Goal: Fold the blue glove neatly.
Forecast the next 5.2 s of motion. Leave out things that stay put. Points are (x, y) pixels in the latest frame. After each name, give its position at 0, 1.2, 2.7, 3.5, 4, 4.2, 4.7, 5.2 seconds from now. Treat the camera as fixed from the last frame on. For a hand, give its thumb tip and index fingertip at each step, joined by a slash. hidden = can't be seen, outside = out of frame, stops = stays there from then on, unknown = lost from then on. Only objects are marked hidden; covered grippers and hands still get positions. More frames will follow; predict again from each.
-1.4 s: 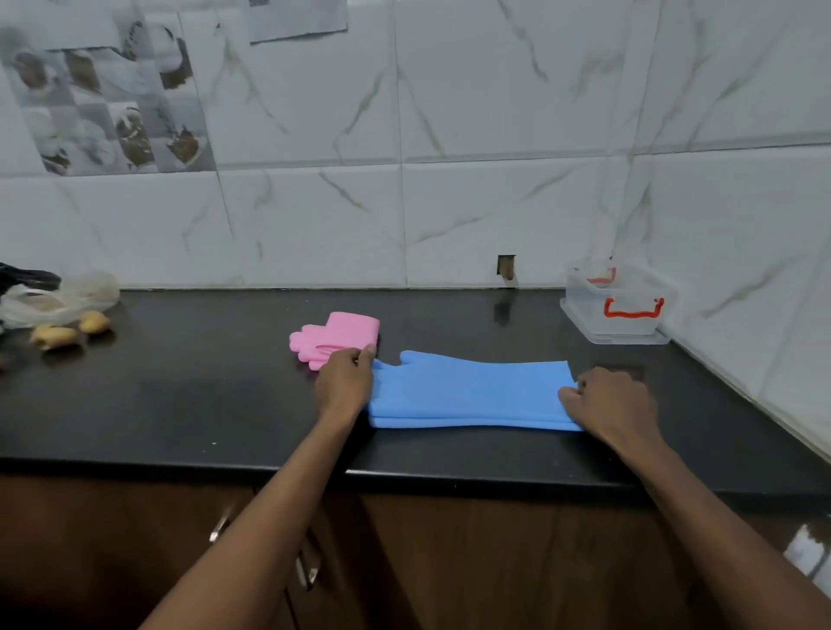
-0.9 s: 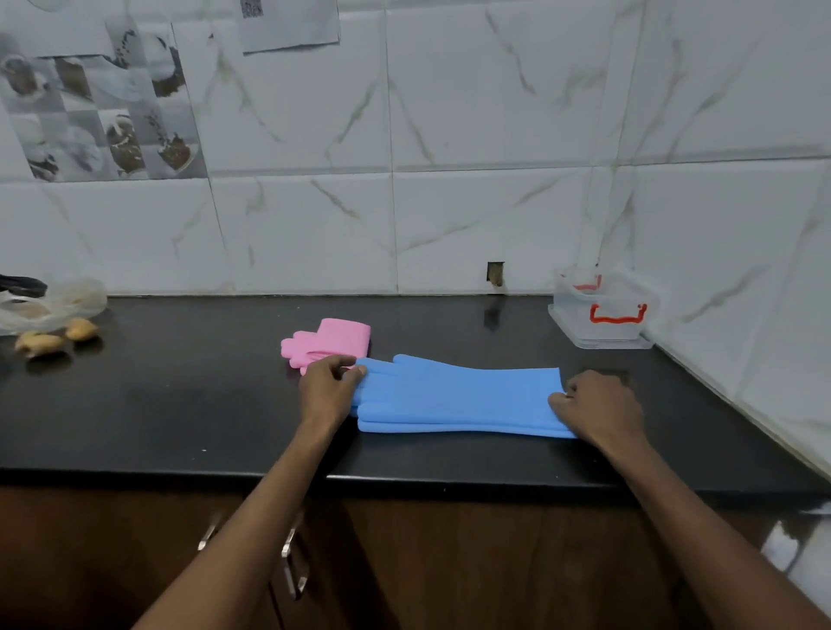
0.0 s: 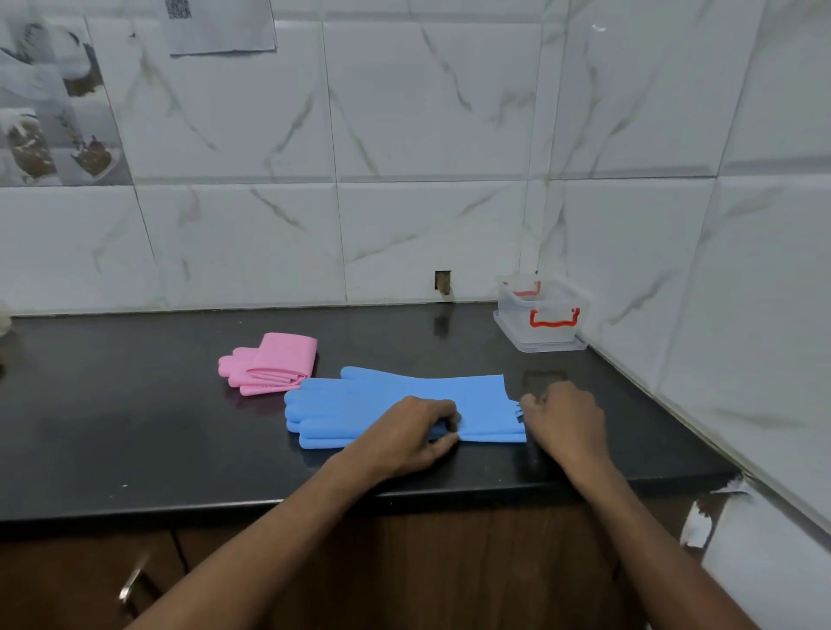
blue rubber gloves: (396, 396) (389, 415) (341, 409) (382, 406) (339, 409) (334, 399) (332, 394) (337, 409)
left hand: (459, 434)/(457, 426) (441, 360)/(416, 370) (394, 392)/(393, 384) (369, 402)/(381, 406) (373, 315)/(370, 375) (347, 353)/(321, 369) (313, 377)/(305, 361) (314, 402)/(330, 383)
right hand: (530, 395)/(544, 420) (440, 415)/(428, 410) (403, 430)/(411, 392) (386, 398)/(433, 391) (364, 415)/(350, 364) (348, 420)/(342, 377) (310, 441)/(318, 400) (361, 368)/(378, 381)

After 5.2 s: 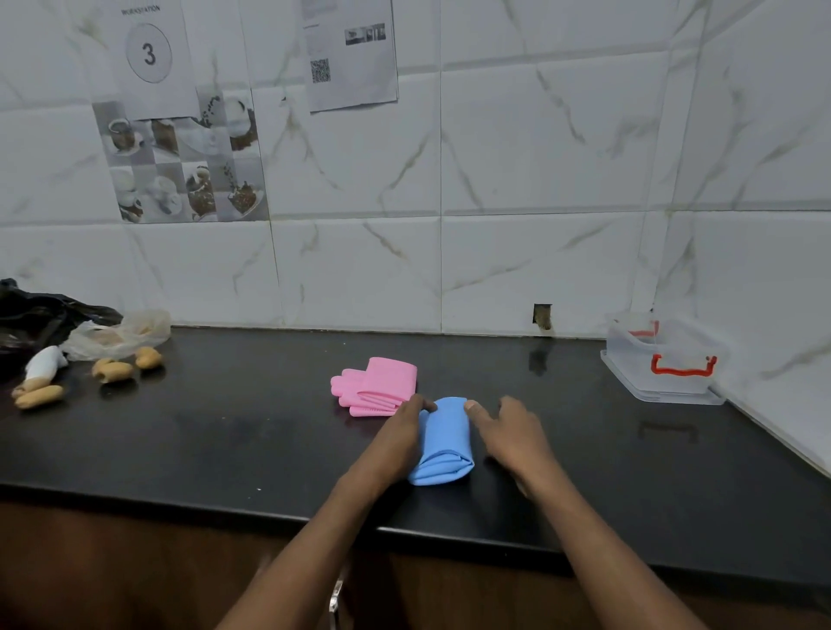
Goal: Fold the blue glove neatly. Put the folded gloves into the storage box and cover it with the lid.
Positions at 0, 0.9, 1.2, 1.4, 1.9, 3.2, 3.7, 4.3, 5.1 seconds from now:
blue rubber gloves: (443, 442) (437, 424) (447, 421) (444, 419) (384, 331) (390, 377) (386, 373) stops
clear storage box with red latches: (663, 357) (663, 357) (663, 357) (663, 357) (663, 357) (663, 357) (663, 357) (663, 357) (693, 356)
left hand: (420, 431)/(435, 414) (415, 385)/(441, 396) (441, 407)/(453, 391) (445, 415)/(452, 401) (378, 331)/(376, 331) (394, 369)/(397, 349) (400, 347)/(394, 338) (385, 365)/(387, 353) (459, 409)/(471, 405)
right hand: (471, 403)/(485, 418) (445, 422)/(438, 401) (450, 418)/(447, 399) (453, 415)/(450, 395) (478, 415)/(501, 391) (480, 427)/(483, 408) (476, 428)/(477, 419) (477, 424)/(478, 418) (633, 335)/(644, 334)

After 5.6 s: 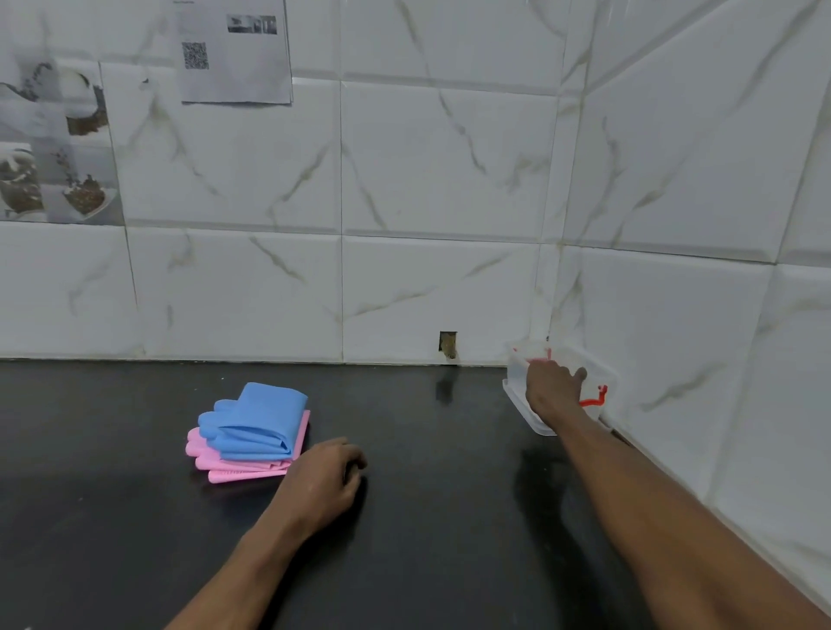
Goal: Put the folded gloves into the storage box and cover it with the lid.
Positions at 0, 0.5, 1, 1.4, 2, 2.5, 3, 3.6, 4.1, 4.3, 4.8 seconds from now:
blue rubber gloves: (257, 421) (257, 421) (257, 421) (257, 421) (264, 411) (274, 335) (435, 344) (461, 412) (444, 362) (440, 410) (447, 479)
clear storage box with red latches: (578, 386) (439, 430) (440, 478) (444, 488) stops
left hand: (354, 462)/(368, 461) (387, 462)/(347, 382) (385, 482)/(377, 423) (306, 413)/(291, 404) (251, 430)/(244, 413) (249, 331)/(222, 330) (425, 375)/(417, 377) (429, 364)/(420, 303) (419, 351)/(412, 332) (414, 403)/(403, 394) (400, 436)/(403, 450)
right hand: (537, 382)/(533, 377) (492, 428)/(500, 434) (486, 467)/(480, 457) (502, 454)/(518, 407) (507, 467)/(524, 427) (490, 435)/(498, 391) (389, 332)/(408, 338) (476, 361)/(461, 332) (454, 346)/(462, 336) (462, 403)/(470, 395) (463, 432)/(462, 438)

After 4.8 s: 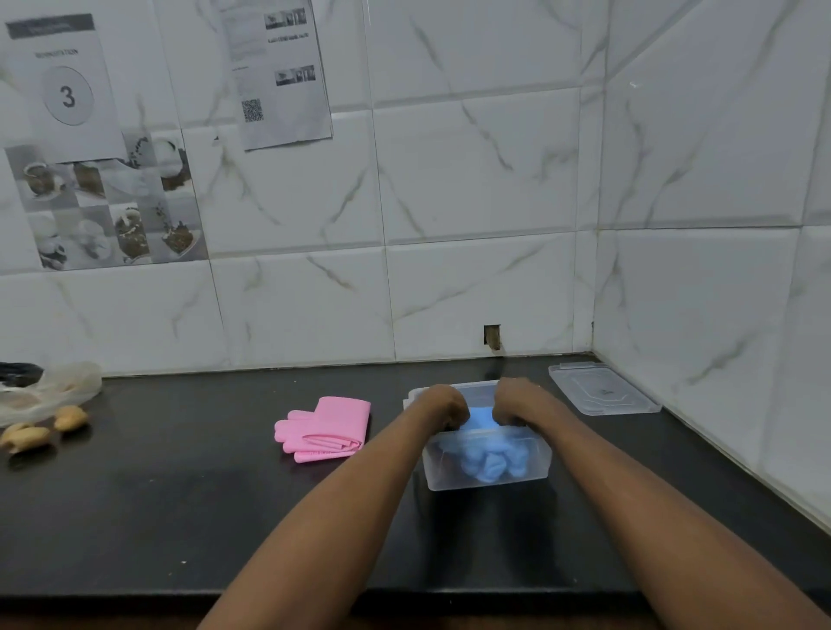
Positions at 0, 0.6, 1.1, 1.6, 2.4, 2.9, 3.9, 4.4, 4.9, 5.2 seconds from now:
blue rubber gloves: (488, 446) (488, 452) (477, 455) (481, 477) stops
pink rubber gloves: (326, 430) (326, 430) (326, 430) (330, 426) (331, 428) (335, 432) (330, 399) (405, 397) (441, 357) (465, 379)
left hand: (449, 417)/(452, 429) (449, 424)/(441, 422) (440, 399)/(441, 397) (338, 411)/(304, 417) (328, 428)/(285, 417) (337, 438)/(313, 432) (351, 387)/(341, 364) (405, 355)/(382, 336) (441, 369)/(430, 345) (450, 363)/(447, 352)
right hand: (506, 412)/(505, 418) (506, 411)/(502, 403) (505, 421)/(502, 424) (456, 375)/(451, 381) (390, 501)/(386, 502) (390, 495)/(384, 496) (393, 377)/(416, 364) (427, 378)/(440, 363) (467, 359)/(477, 332) (491, 347)/(490, 350)

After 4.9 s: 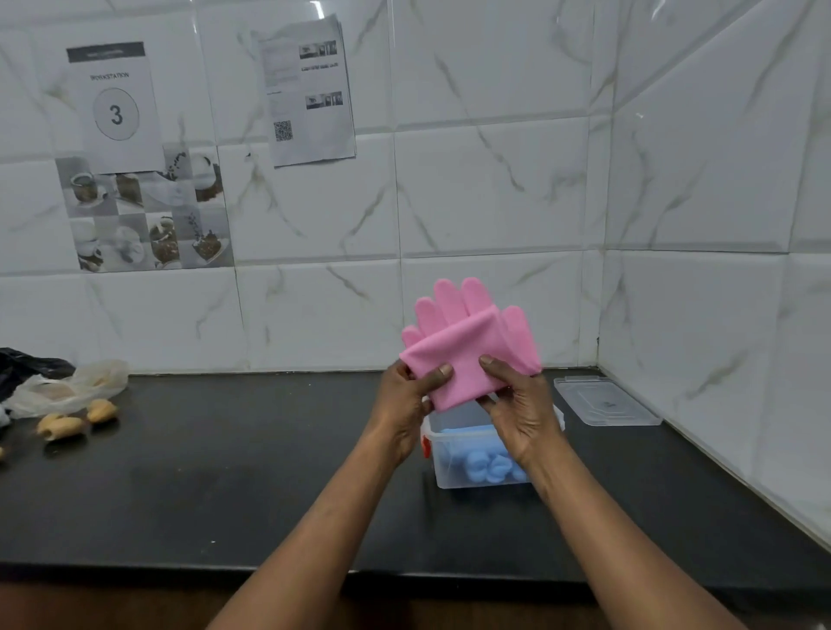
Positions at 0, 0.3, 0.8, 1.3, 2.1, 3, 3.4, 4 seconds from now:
pink rubber gloves: (465, 348) (476, 366) (488, 410) (489, 435) (481, 440) (490, 436) (485, 432) (462, 428)
clear storage box with red latches: (486, 447) (486, 447) (486, 447) (486, 447) (486, 447) (486, 447) (490, 442) (470, 439)
left hand: (454, 372)/(443, 350) (462, 367)/(459, 358) (454, 396)/(457, 399) (459, 413)/(456, 416) (464, 423)/(453, 426) (455, 412)/(462, 415) (443, 400)/(447, 399) (426, 398)/(436, 393)
right hand: (478, 364)/(487, 340) (499, 354)/(498, 358) (517, 401)/(519, 398) (505, 412)/(504, 411) (489, 404)/(467, 404) (508, 413)/(486, 406) (505, 405)/(493, 407) (487, 405)/(478, 406)

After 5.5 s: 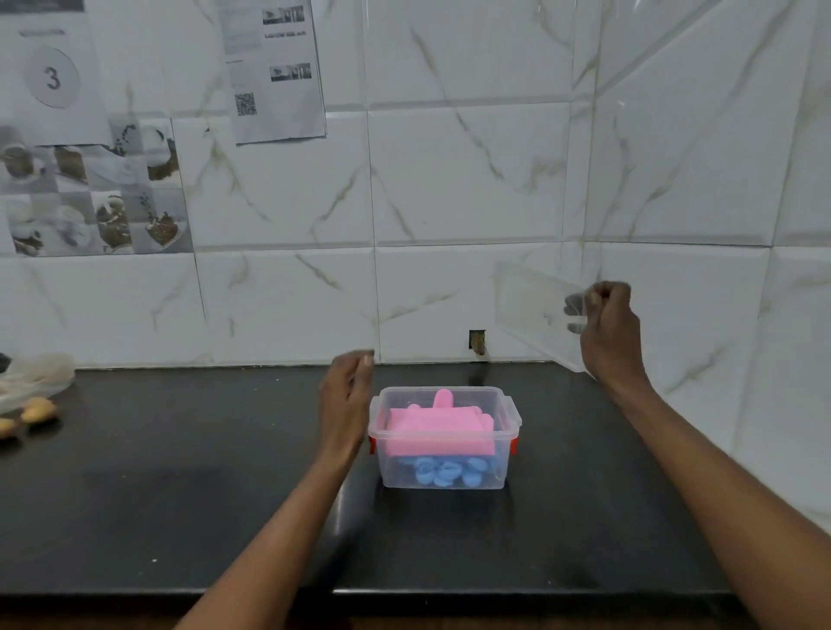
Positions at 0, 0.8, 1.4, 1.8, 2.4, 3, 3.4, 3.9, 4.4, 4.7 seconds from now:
clear plastic lid: (541, 316) (446, 378) (439, 404) (442, 409) stops
left hand: (368, 360)/(375, 354) (381, 377)/(366, 380) (373, 404)/(366, 407) (387, 394)/(398, 376) (427, 394)/(415, 378) (451, 393)/(421, 379) (459, 400)/(421, 376) (459, 403)/(425, 376) (450, 397)/(420, 377) (380, 398)/(376, 400)
right hand: (593, 294)/(588, 298) (490, 356)/(498, 355) (506, 387)/(505, 393) (502, 389)/(498, 386) (496, 390)/(491, 381) (499, 386)/(498, 408) (498, 389)/(508, 404) (503, 394)/(504, 405) (495, 392)/(503, 375) (418, 399)/(427, 380)

